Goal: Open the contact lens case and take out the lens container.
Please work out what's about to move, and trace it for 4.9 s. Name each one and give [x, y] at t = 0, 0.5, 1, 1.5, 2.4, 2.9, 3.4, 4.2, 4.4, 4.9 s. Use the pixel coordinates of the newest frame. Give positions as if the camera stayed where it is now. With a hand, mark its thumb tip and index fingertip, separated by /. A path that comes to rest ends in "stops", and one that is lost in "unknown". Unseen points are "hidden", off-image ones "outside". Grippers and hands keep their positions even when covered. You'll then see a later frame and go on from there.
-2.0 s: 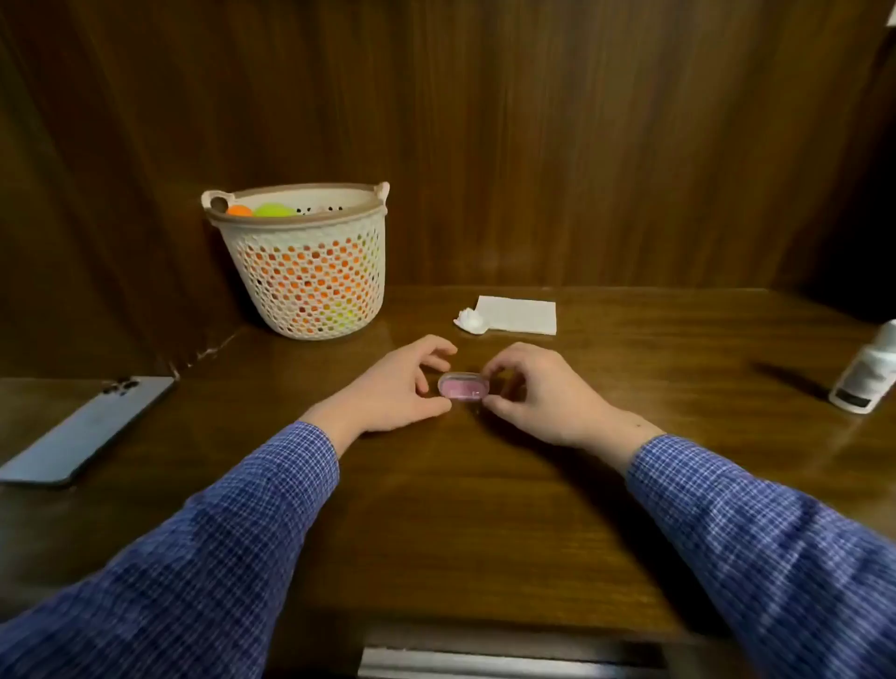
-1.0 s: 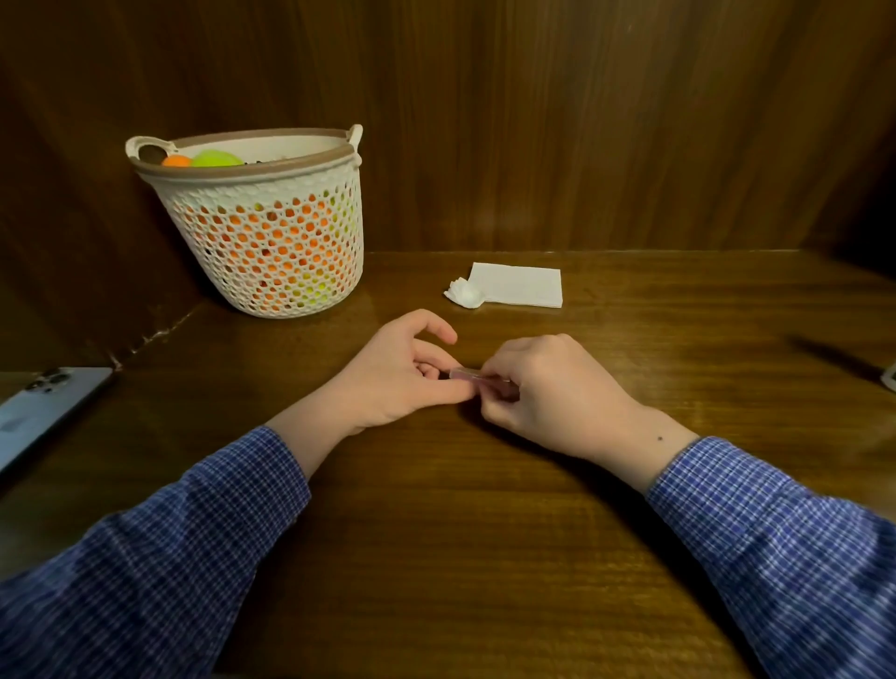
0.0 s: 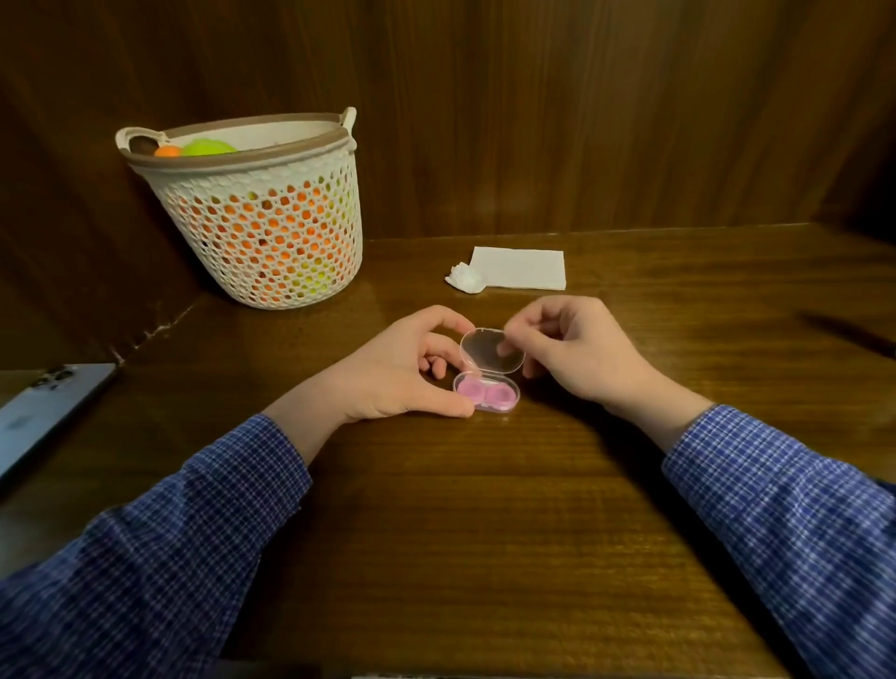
clear hinged contact lens case: [487, 381] [476, 362] [478, 364] [473, 359] [451, 357] [421, 340] [412, 337] stops
translucent two-well lens container: [486, 395] [478, 376] [480, 376] [477, 373] [502, 358] [504, 364] [519, 384] [512, 389] stops
pink screw cap: [500, 396] [491, 374] [491, 373] [489, 372] [517, 358] [518, 364] [532, 384] stops
pink screw cap: [472, 391] [465, 374] [465, 372] [462, 370] [488, 356] [490, 362] [503, 379] hidden hidden hidden
left hand: [474, 406]/[478, 333] [475, 393]/[465, 316] [477, 390]/[470, 319] [477, 392]/[470, 341] [450, 350]/[450, 353] [421, 333]/[424, 334] [520, 390]/[529, 383] [508, 393]/[521, 377] stops
right hand: [507, 325]/[505, 338] [491, 362]/[491, 366] [480, 373]/[488, 370] [484, 371]/[489, 366] [509, 362]/[512, 355] [511, 369]/[514, 358] [523, 380]/[527, 373] [511, 392]/[517, 384] [512, 396]/[515, 388] [515, 393]/[511, 359]

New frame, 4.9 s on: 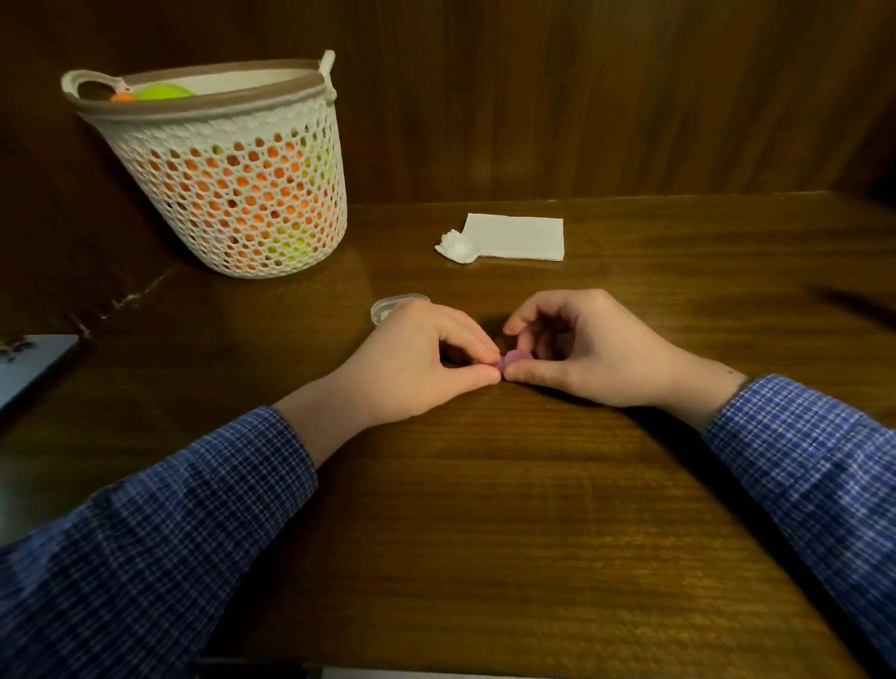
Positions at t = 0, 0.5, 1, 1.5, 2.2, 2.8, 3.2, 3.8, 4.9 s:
pink screw cap: [517, 360] [516, 360] [517, 359] [516, 359] [517, 359] [544, 296] [533, 328] [532, 331] hidden
left hand: [494, 372]/[507, 354] [495, 371]/[507, 353] [492, 371]/[505, 355] [495, 372]/[507, 354] [495, 371]/[507, 353] [496, 372]/[504, 355] [496, 372]/[504, 350] [496, 373]/[506, 337] [477, 374]/[489, 304]
right hand: [504, 371]/[501, 334] [509, 375]/[501, 323] [514, 376]/[500, 322] [511, 376]/[497, 326] [521, 371]/[500, 333] [541, 313]/[528, 297] [525, 335]/[530, 313] [520, 370]/[522, 321] [521, 357]/[527, 342]

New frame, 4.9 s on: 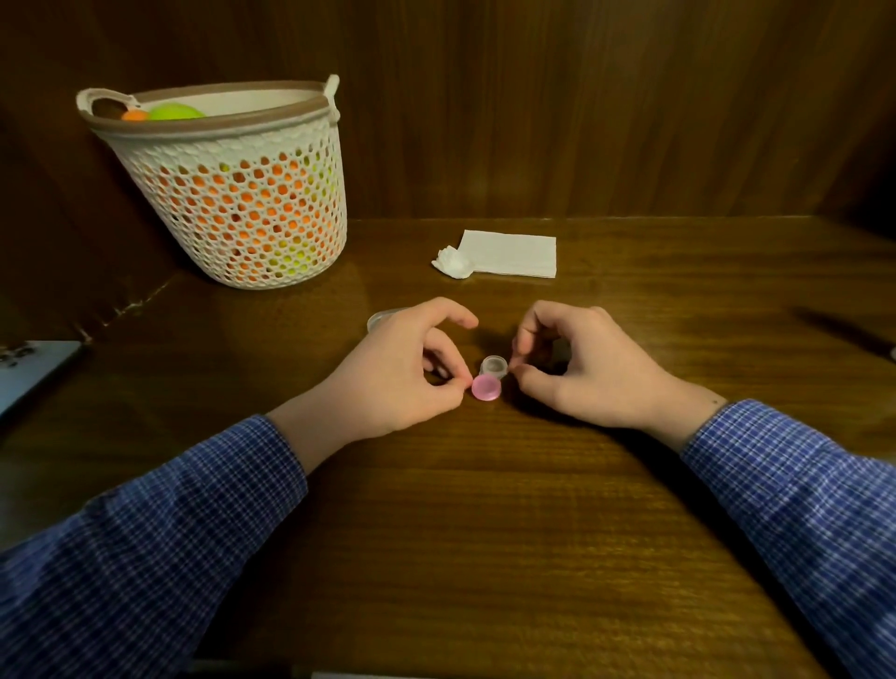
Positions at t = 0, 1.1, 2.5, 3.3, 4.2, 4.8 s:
pink screw cap: [486, 386] [504, 381] stops
left hand: [469, 387]/[481, 320] [487, 393]/[491, 323] [485, 394]/[486, 350] stops
right hand: [511, 371]/[517, 357] [489, 391]/[491, 351] [498, 394]/[489, 350] [501, 395]/[487, 347] [503, 393]/[488, 349] [502, 394]/[487, 357]

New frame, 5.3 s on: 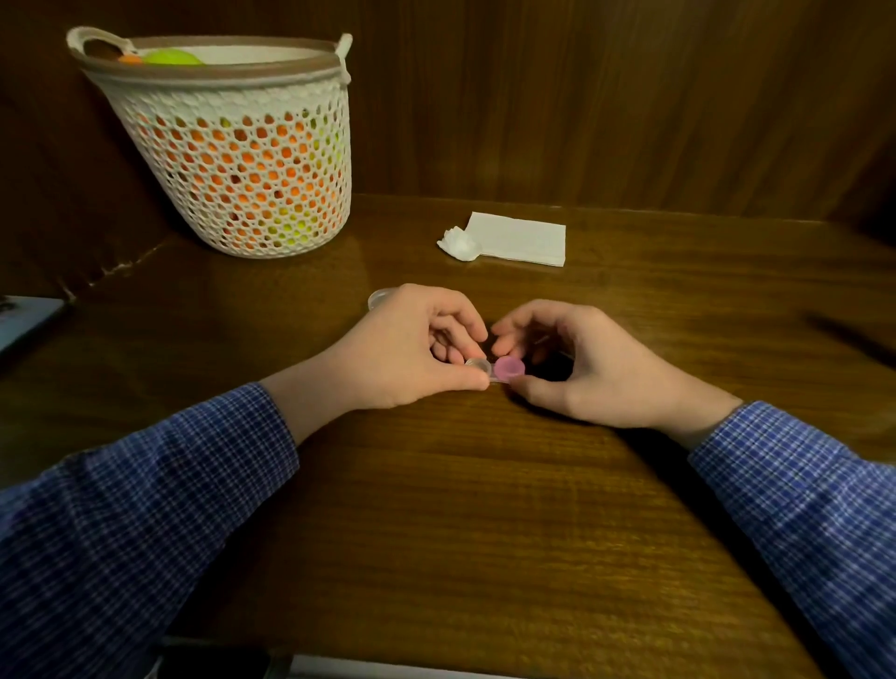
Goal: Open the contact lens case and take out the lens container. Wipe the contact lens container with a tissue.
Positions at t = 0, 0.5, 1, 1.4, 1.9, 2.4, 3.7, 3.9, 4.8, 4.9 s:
translucent two-well lens container: [493, 372] [493, 371] [492, 372] [494, 369] [494, 369] [494, 370] [447, 359] [280, 386] outside outside
pink screw cap: [508, 368] [508, 366] [513, 354] [576, 314] [561, 338] [557, 339] hidden hidden hidden hidden
left hand: [489, 380]/[491, 338] [488, 379]/[490, 337] [486, 380]/[491, 337] [486, 379]/[491, 336] [486, 381]/[491, 337] [486, 381]/[493, 337] [438, 378]/[428, 306] [284, 421]/[238, 313] unknown
right hand: [502, 380]/[491, 333] [494, 382]/[492, 333] [512, 364]/[496, 326] [575, 328]/[572, 306] [557, 344]/[560, 326] [553, 344]/[549, 306] [452, 368]/[452, 279] [284, 405]/[274, 275] unknown

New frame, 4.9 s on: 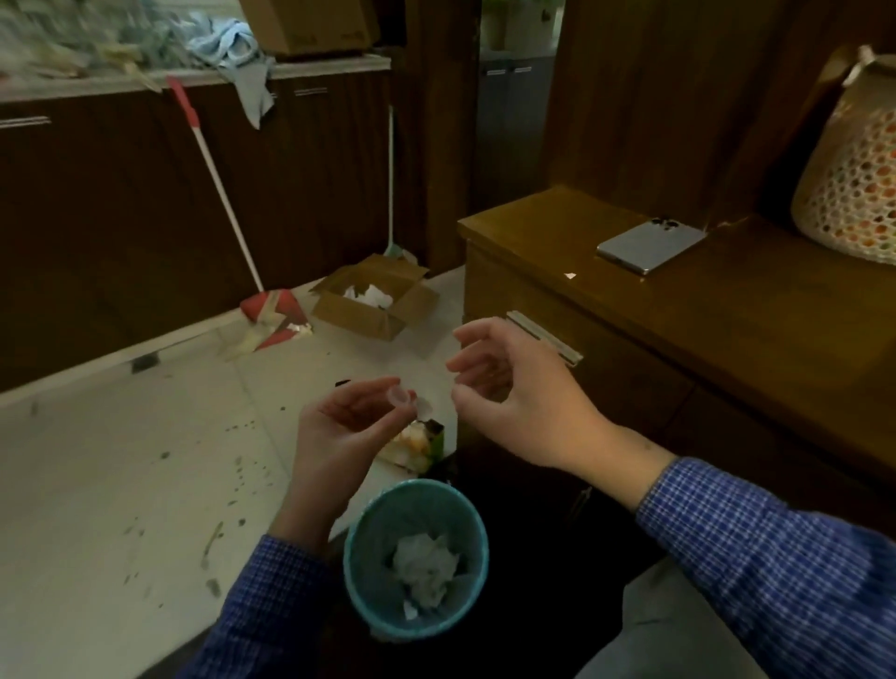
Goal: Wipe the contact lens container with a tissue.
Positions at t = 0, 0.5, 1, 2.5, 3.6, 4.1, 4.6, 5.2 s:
translucent two-well lens container: [412, 400] [425, 493] hidden outside outside outside outside outside
left hand: [411, 411]/[401, 384] [419, 495]/[426, 485] [463, 454]/[461, 442] outside outside outside outside outside
right hand: [442, 389]/[450, 328] [488, 399]/[484, 349] [556, 384]/[548, 335] outside outside outside outside outside

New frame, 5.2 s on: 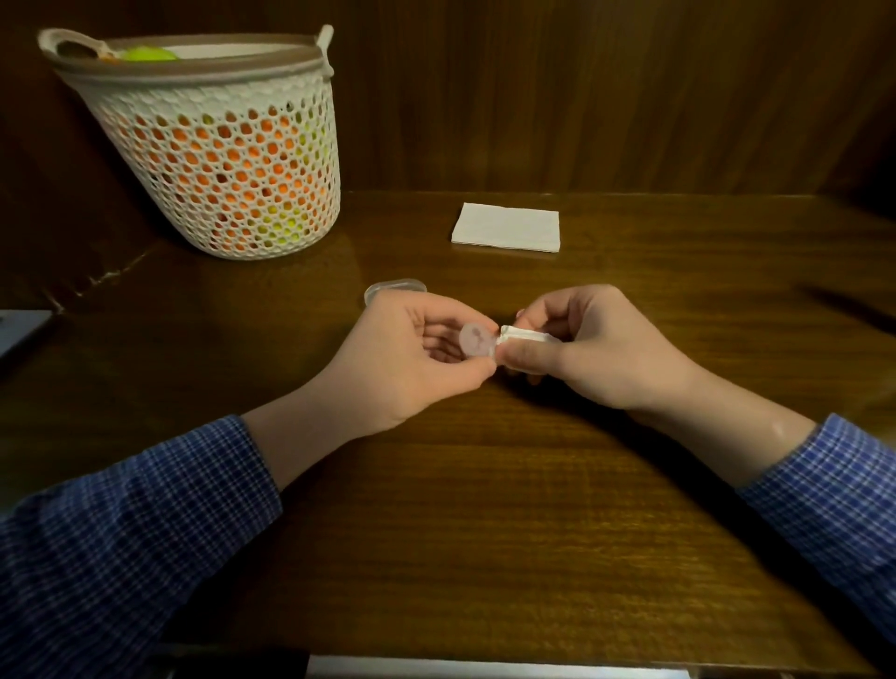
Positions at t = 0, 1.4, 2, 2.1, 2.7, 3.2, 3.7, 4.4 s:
translucent two-well lens container: [490, 346] [495, 343] [488, 349] [488, 348] [492, 359] [490, 330] [480, 325] [496, 330]
small crumpled white tissue: [524, 337] [523, 339] [522, 322] [516, 329] [527, 329] [522, 305] [521, 332] [536, 338]
left hand: [486, 370]/[502, 332] [493, 363]/[503, 313] [482, 336]/[505, 319] [480, 335]/[501, 312] [482, 344]/[509, 329] [478, 316]/[498, 293] [467, 310]/[500, 294] [481, 289]/[510, 305]
right hand: [495, 348]/[505, 350] [496, 344]/[504, 360] [493, 323]/[509, 337] [489, 328]/[500, 344] [495, 327]/[513, 337] [501, 306]/[517, 330] [504, 334]/[505, 347] [507, 340]/[517, 347]

